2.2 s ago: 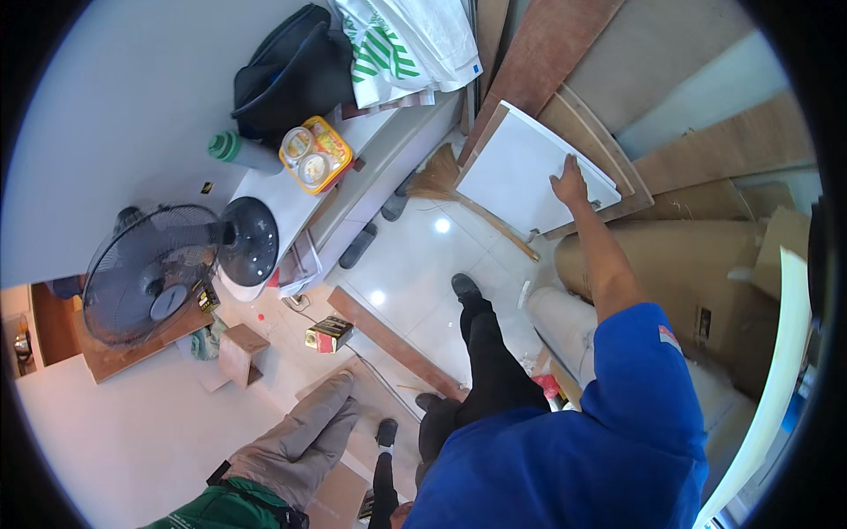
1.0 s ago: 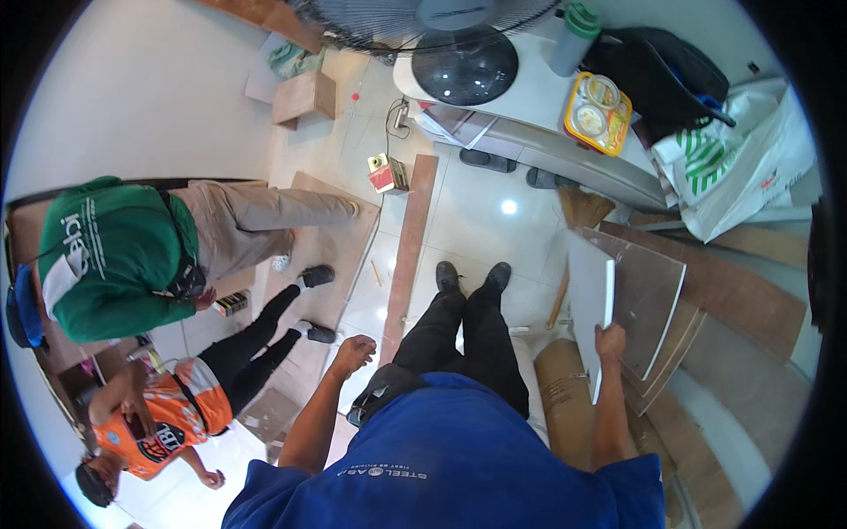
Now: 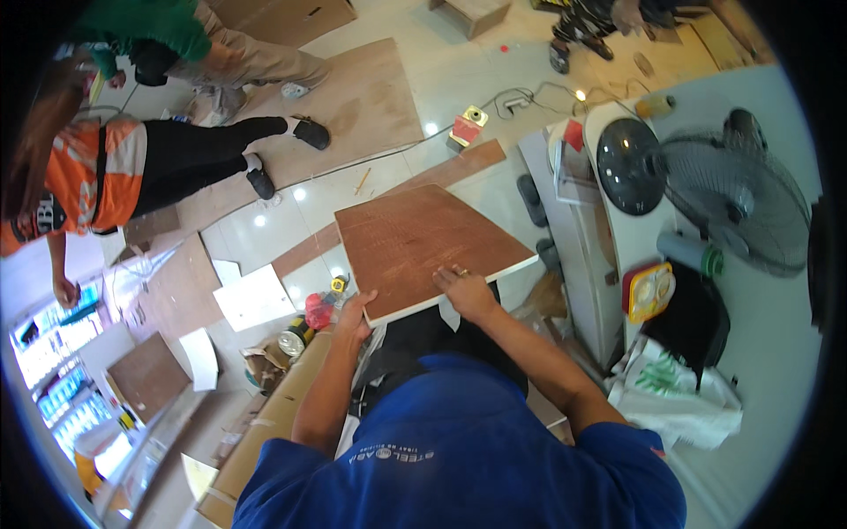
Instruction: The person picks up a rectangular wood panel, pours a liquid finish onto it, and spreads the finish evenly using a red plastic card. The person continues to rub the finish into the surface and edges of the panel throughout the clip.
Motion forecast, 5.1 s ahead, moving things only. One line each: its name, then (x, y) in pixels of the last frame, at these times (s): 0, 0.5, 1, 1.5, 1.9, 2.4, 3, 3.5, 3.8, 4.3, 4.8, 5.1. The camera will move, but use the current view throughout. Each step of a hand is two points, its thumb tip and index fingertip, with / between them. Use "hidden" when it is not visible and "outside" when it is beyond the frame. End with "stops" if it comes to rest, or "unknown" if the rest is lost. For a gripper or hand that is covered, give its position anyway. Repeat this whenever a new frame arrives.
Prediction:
rectangular wood panel with white back: (421, 246) (406, 252) (384, 208) (386, 191) (381, 184) (390, 195) (400, 196) stops
red plastic card: (464, 131) (464, 131) (464, 131) (464, 131) (464, 131) (464, 131) (464, 131) (466, 128) (447, 135) (350, 187) (347, 216) (347, 214)
black and yellow adhesive can: (467, 128) (467, 128) (467, 128) (467, 128) (467, 128) (467, 128) (467, 128) (467, 128) (467, 128) (469, 130) (476, 129) (489, 121)
left hand: (375, 292)/(380, 279) (375, 316)/(373, 299) (348, 271)/(349, 257) (341, 243)/(344, 232) (330, 236)/(337, 226) (354, 251)/(355, 244) (360, 258)/(356, 261) (432, 160)/(428, 153) (450, 149)/(452, 147) (347, 195)/(345, 190) (341, 226)/(343, 222) (344, 224)/(345, 221)
right hand: (449, 294)/(437, 274) (499, 211)/(499, 220) (448, 189)/(448, 189) (440, 165)/(440, 168) (438, 155)/(438, 157) (448, 182)/(442, 174) (459, 189)/(455, 184) (472, 134)/(477, 138) (457, 145)/(458, 149) (456, 147)/(469, 146) (457, 125)/(478, 147) (480, 124)/(503, 128)

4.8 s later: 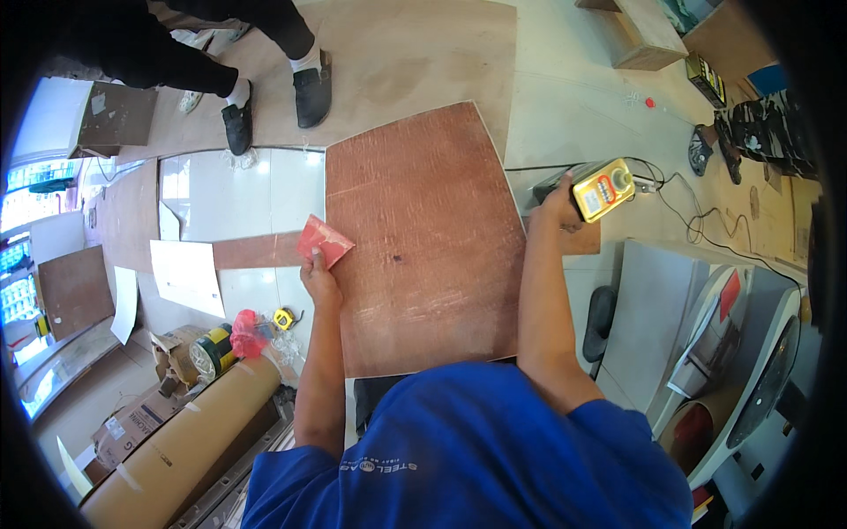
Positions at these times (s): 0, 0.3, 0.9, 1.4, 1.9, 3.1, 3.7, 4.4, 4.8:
red plastic card: (324, 242) (325, 241) (308, 246) (285, 285) (285, 305) (286, 304) (285, 298) (284, 292) (284, 290)
black and yellow adhesive can: (586, 193) (609, 191) (629, 187) (511, 240) (434, 264) (445, 290) (473, 194) (480, 115) (500, 108)
left hand: (313, 249)/(319, 243) (317, 249)/(323, 242) (300, 253)/(303, 246) (286, 279)/(287, 269) (294, 290)/(296, 283) (295, 288)/(296, 279) (292, 288)/(293, 280) (287, 287)/(288, 279) (286, 288)/(286, 280)
right hand: (565, 174)/(575, 221) (598, 189)/(621, 212) (633, 212)/(673, 182) (554, 288)/(521, 172) (475, 304)/(376, 229) (449, 317)/(361, 283) (456, 229)/(389, 186) (460, 142)/(403, 98) (476, 130)/(424, 77)

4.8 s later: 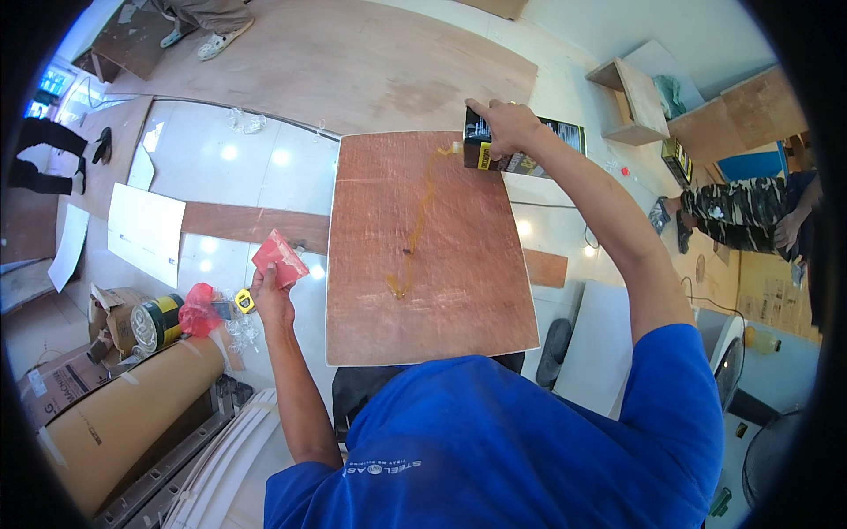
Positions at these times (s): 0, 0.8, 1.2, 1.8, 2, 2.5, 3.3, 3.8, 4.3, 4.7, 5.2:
red plastic card: (279, 259) (281, 245) (283, 238) (279, 244) (280, 244) (276, 250) (282, 248) (278, 255) stops
black and yellow adhesive can: (521, 144) (573, 273) (598, 326) (596, 322) (592, 295) (546, 237) (473, 143) (423, 130) (403, 174) (395, 237) (377, 311)
left hand: (270, 262)/(270, 254) (268, 249)/(269, 239) (270, 240)/(272, 228) (265, 249)/(267, 236) (267, 249)/(269, 238) (265, 255)/(267, 244) (272, 251)/(275, 243) (269, 259)/(270, 250) stops
right hand: (501, 156)/(470, 100) (570, 286)/(531, 221) (593, 338)/(555, 269) (590, 333)/(554, 266) (580, 304)/(544, 237) (541, 255)/(483, 197) (466, 157)/(412, 110) (405, 138)/(362, 101) (393, 192)/(338, 157) (405, 249)/(334, 211) (444, 300)/(347, 256)

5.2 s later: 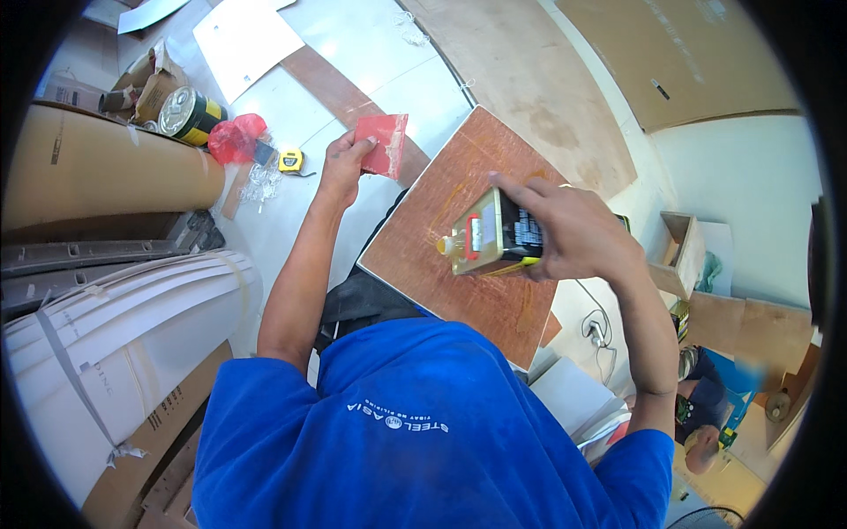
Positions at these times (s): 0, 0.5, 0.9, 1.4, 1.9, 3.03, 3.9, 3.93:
red plastic card: (380, 144) (493, 175) (495, 214) (469, 214) (474, 174) hidden (551, 182) (552, 183)
black and yellow adhesive can: (523, 231) (590, 227) (617, 242) (617, 285) (598, 287) (590, 294) stops
left hand: (373, 139)/(378, 133) (483, 176)/(488, 174) (482, 214)/(493, 211) (457, 208)/(461, 204) (474, 170)/(473, 171) (486, 134)/(474, 129) (551, 178)/(552, 178) (550, 181)/(552, 180)
right hand: (537, 269)/(500, 180) (604, 282)/(628, 190) (614, 278)/(660, 226) (615, 287)/(636, 308) (585, 292)/(604, 314) (536, 297)/(529, 287) stops

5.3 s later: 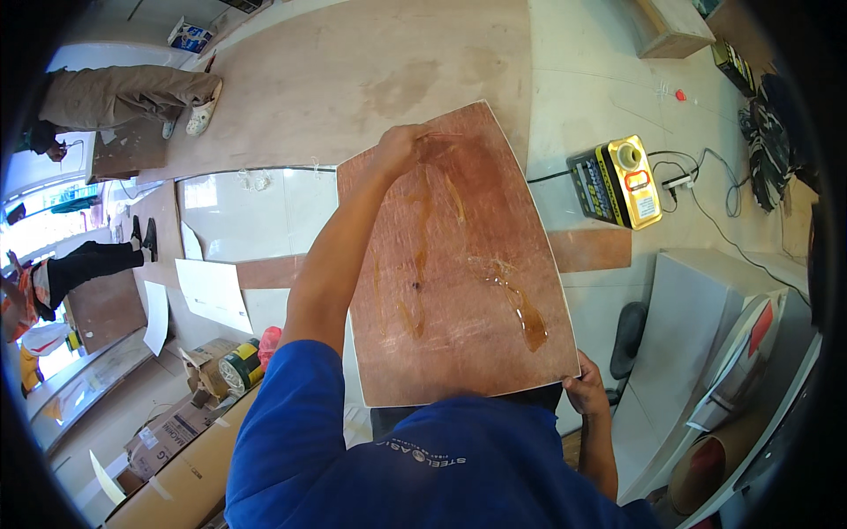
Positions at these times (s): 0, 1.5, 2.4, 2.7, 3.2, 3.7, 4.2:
red plastic card: (437, 139) (367, 203) (369, 182) (369, 162) stops
left hand: (419, 142)/(432, 131) (348, 203)/(358, 193) (352, 184)/(359, 175) (355, 163)/(361, 159) (363, 164)/(365, 158) stops
right hand: (564, 383)/(557, 347) (578, 381)/(572, 346) (588, 381)/(586, 344) (511, 217)/(520, 216) (382, 182)/(387, 182) (380, 185)/(387, 187) (450, 121)/(471, 117)

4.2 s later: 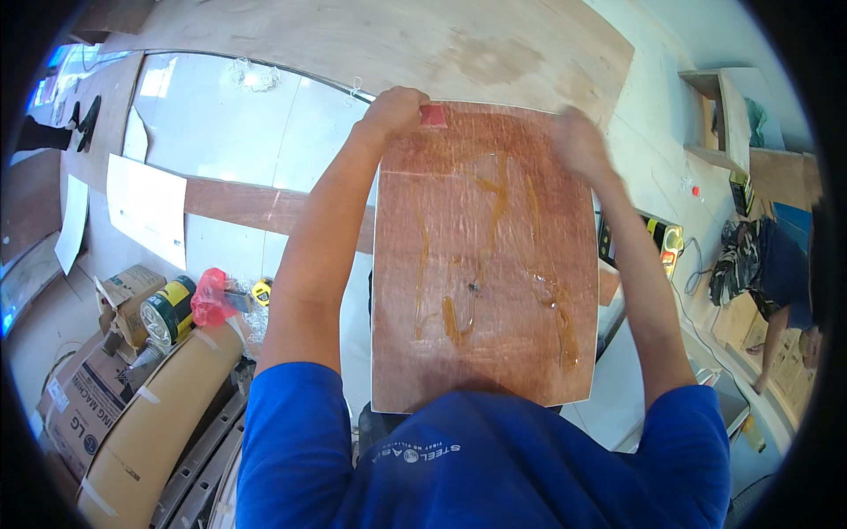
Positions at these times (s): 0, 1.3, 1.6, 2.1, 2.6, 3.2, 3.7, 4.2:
rectangular wood panel with white back: (484, 251) (484, 260) (484, 261) (486, 259) (490, 267) (490, 265) (496, 263) (519, 295)
red plastic card: (431, 115) (415, 255) (417, 330) (469, 152) (467, 233) (492, 233) (438, 113) (512, 208)
left hand: (418, 116)/(422, 110) (400, 271)/(412, 252) (402, 350)/(416, 329) (458, 155)/(466, 141) (459, 231)/(476, 221) (478, 235)/(472, 226) (445, 115)/(431, 113) (507, 210)/(514, 196)
right hand: (549, 126)/(562, 131) (598, 313)/(573, 308) (603, 319)/(577, 310) (603, 345)/(587, 351) (599, 356)/(573, 346) (595, 354)/(571, 346) (594, 356)/(568, 347) (624, 395)/(598, 342)

